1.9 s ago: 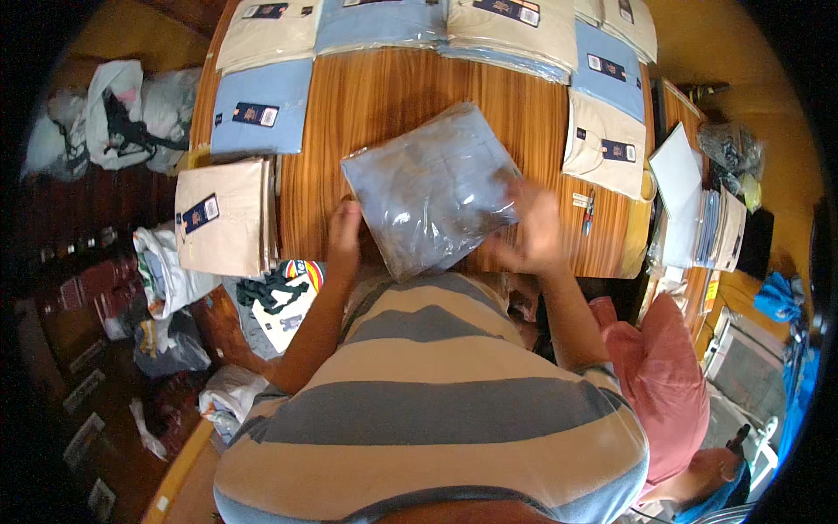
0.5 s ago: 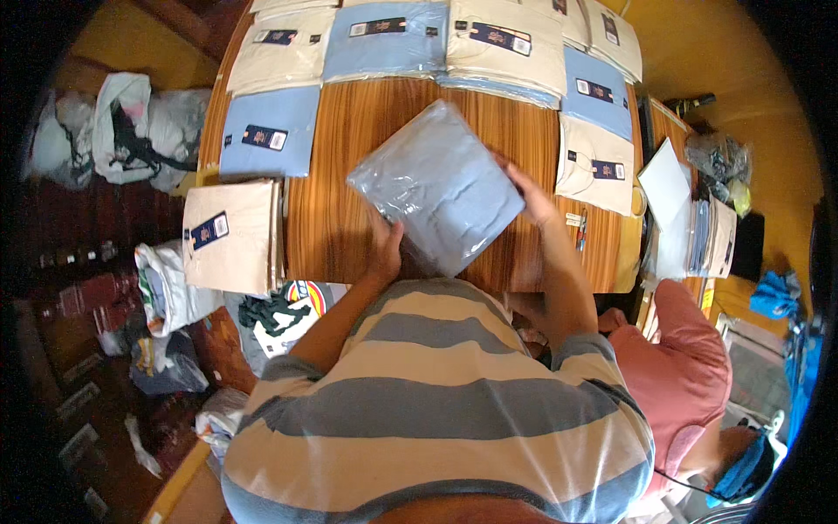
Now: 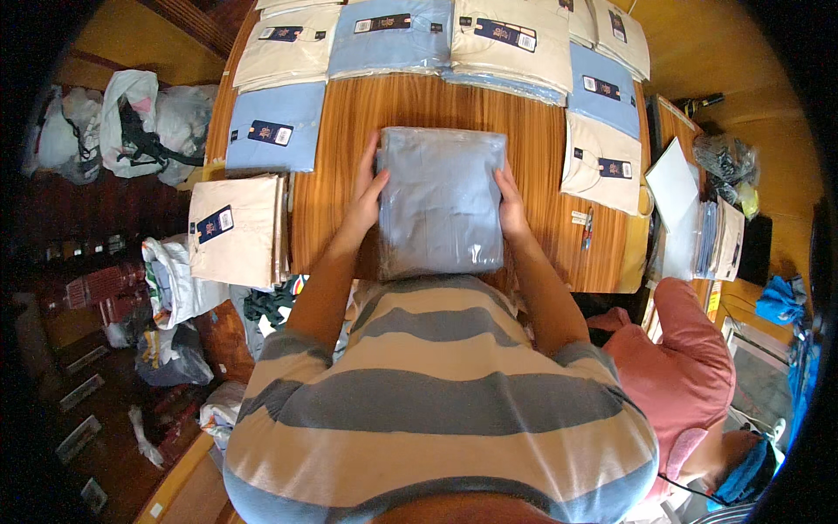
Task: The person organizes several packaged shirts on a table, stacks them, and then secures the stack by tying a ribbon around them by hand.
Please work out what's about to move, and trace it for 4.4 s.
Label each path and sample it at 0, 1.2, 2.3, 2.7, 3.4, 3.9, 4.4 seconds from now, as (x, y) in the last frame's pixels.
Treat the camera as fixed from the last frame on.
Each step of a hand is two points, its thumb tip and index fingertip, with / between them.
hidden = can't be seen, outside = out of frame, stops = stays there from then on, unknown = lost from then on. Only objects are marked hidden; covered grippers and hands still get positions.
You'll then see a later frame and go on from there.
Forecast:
stack of packaged light blue shirts: (441, 202) (435, 200) (433, 195) (433, 198) (438, 207) (429, 219) (436, 215)
left hand: (391, 170)/(376, 138) (430, 126)/(415, 153) (431, 131)/(424, 148) (429, 134)/(423, 151) (382, 206)/(362, 175) (389, 238)/(363, 195) (423, 118)/(410, 143)
right hand: (499, 169)/(495, 152) (440, 130)/(450, 149) (442, 136)/(447, 149) (441, 137)/(445, 151) (494, 202)/(498, 179) (482, 203)/(503, 171) (426, 129)/(439, 147)

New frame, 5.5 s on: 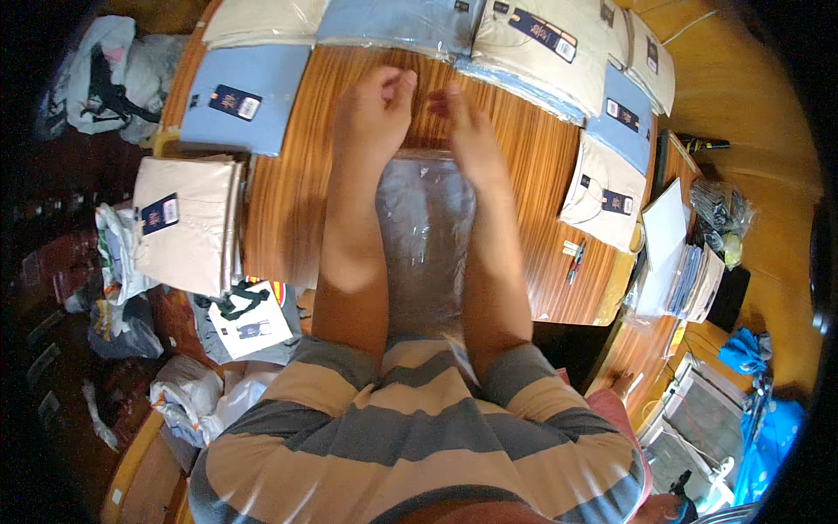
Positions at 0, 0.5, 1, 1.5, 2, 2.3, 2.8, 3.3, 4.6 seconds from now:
stack of packaged light blue shirts: (426, 238) (415, 237) (500, 247) (461, 235) (451, 228) (448, 229) (448, 229) (438, 224) (439, 215)
left hand: (406, 75)/(404, 81) (354, 211)/(361, 211) (417, 234)/(432, 186) (385, 178)/(420, 164) (393, 248)/(400, 246) (431, 195)/(415, 174) (393, 123)/(371, 93) (398, 221)/(375, 187) (409, 184)/(395, 183)
right hand: (453, 88)/(438, 100) (460, 228)/(459, 211) (509, 272)/(533, 244) (473, 282)/(476, 272) (496, 170)/(499, 179) (502, 246)/(482, 242) (559, 252)/(538, 253) (466, 224)/(478, 197) (491, 198)/(467, 202)

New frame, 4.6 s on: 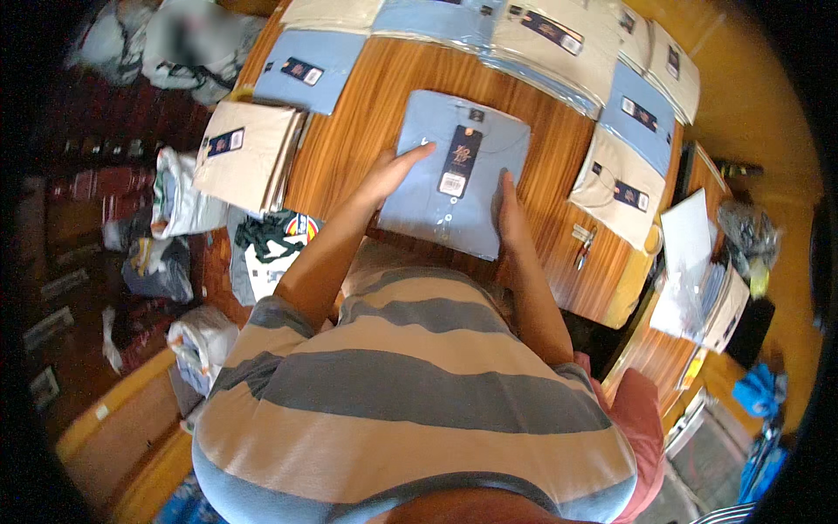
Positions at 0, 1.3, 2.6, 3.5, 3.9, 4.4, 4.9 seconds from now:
dark green ribbon: hidden hidden hidden (359, 299) (244, 316) (222, 310) (193, 313)
left hand: (432, 145)/(425, 151) (245, 258)/(248, 257) (242, 296)/(239, 289) (282, 266)/(293, 276) (237, 316)/(242, 312) (235, 316)/(234, 281) (148, 336)/(155, 347)
right hand: (509, 175)/(492, 183) (372, 283)/(376, 281) (341, 285)/(344, 262) (350, 300)/(350, 276) (248, 301)/(237, 294) (212, 320)/(209, 312) (231, 294)/(235, 288)

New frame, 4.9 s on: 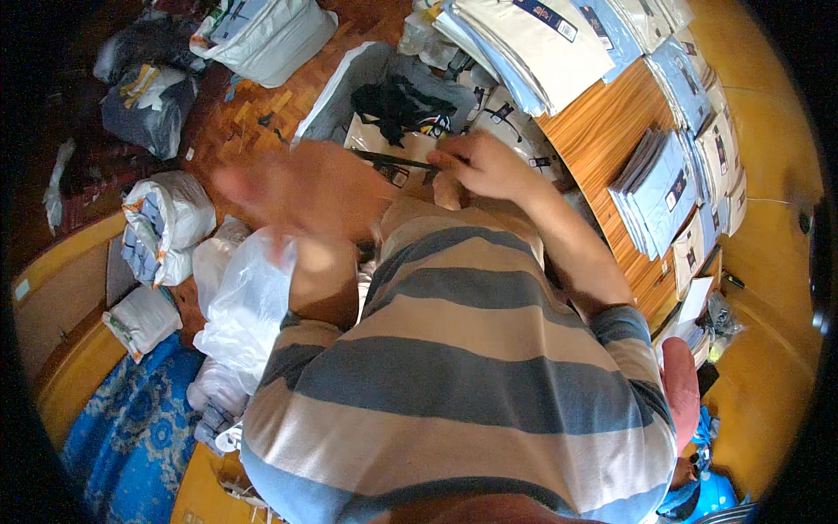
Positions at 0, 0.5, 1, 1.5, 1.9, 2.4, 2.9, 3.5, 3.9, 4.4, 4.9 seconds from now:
dark green ribbon: (386, 160) (316, 161) (312, 149) (392, 159) (379, 127) (422, 148) (416, 156) (402, 170) (377, 166) (368, 169) (315, 170)
small thread snips: hidden hidden hidden (684, 282) (665, 274) (649, 267) (656, 286) (485, 143) (437, 143) (432, 147) (607, 180)
left hand: (234, 160)/(275, 191) (158, 205)/(209, 191) (167, 177)/(191, 176) (402, 166)/(412, 136) (408, 132)/(406, 101) (447, 150)/(447, 118) (443, 156)/(443, 124) (443, 171)/(452, 109) (414, 171)/(430, 117) (408, 152)/(412, 144) (317, 130)/(349, 129)
right hand: (434, 164)/(440, 159) (402, 167)/(425, 172) (369, 132)/(400, 142) (426, 129)/(430, 120) (694, 254)/(693, 253) (651, 264)/(655, 272) (672, 286)/(666, 280) (473, 143)/(472, 158) (424, 144)/(427, 168) (428, 129)/(422, 164) (570, 185)/(553, 182)

